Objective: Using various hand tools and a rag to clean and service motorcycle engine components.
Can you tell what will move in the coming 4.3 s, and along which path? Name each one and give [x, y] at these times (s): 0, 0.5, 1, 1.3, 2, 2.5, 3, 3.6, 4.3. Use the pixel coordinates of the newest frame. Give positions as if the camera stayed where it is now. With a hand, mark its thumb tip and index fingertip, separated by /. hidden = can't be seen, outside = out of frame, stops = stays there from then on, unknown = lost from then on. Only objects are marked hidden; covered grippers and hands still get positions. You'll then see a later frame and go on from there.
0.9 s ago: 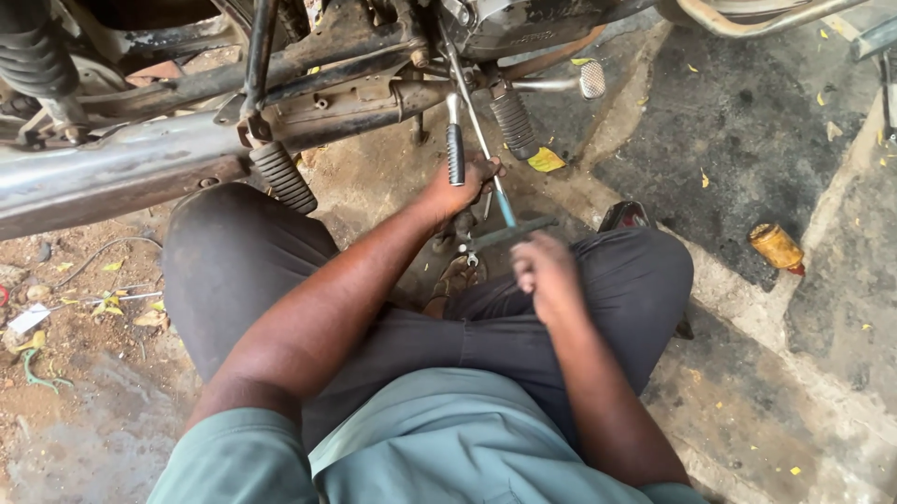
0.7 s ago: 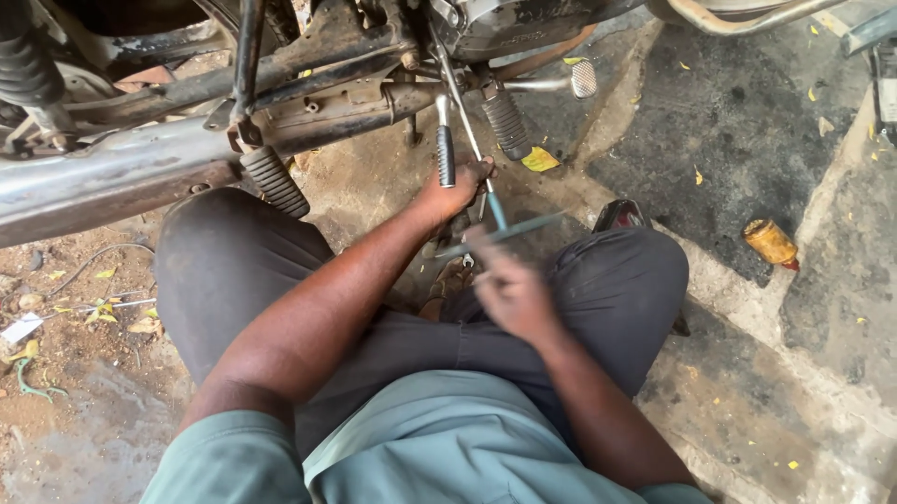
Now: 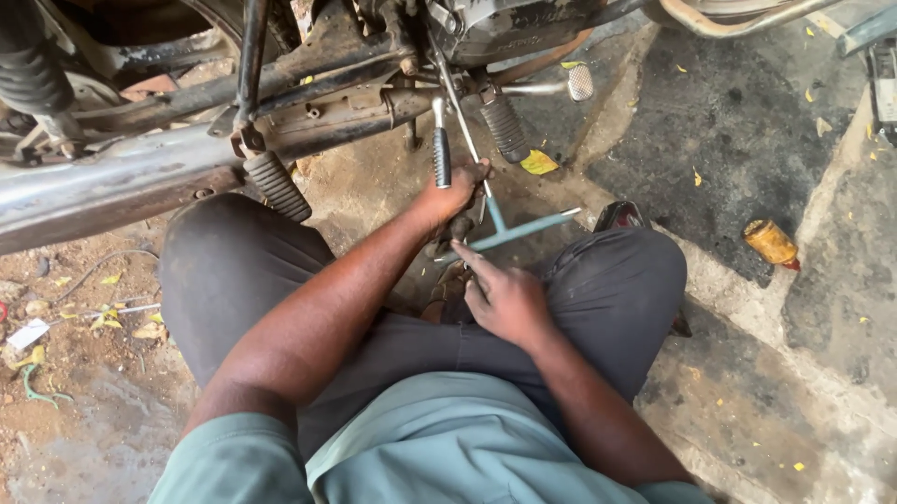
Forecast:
T-handle socket wrench with teal handle: [475, 155] [477, 158] [476, 159] [477, 161] [476, 159] [477, 162] [479, 162] [481, 166] [482, 185]
left hand: [481, 167]/[486, 188] [484, 166]/[492, 182] [482, 162]/[489, 179] [477, 163]/[487, 177] [484, 157]/[489, 175] [483, 157]/[486, 177] [435, 132]/[433, 126] [433, 53]/[408, 71] [429, 56]/[405, 62]
right hand: [479, 277]/[475, 240] [504, 256]/[510, 233] [512, 256]/[519, 230] [484, 284]/[492, 260] [487, 272]/[491, 253] [525, 235]/[540, 205] [491, 211]/[477, 202] [495, 244]/[506, 230] [491, 260]/[500, 252]

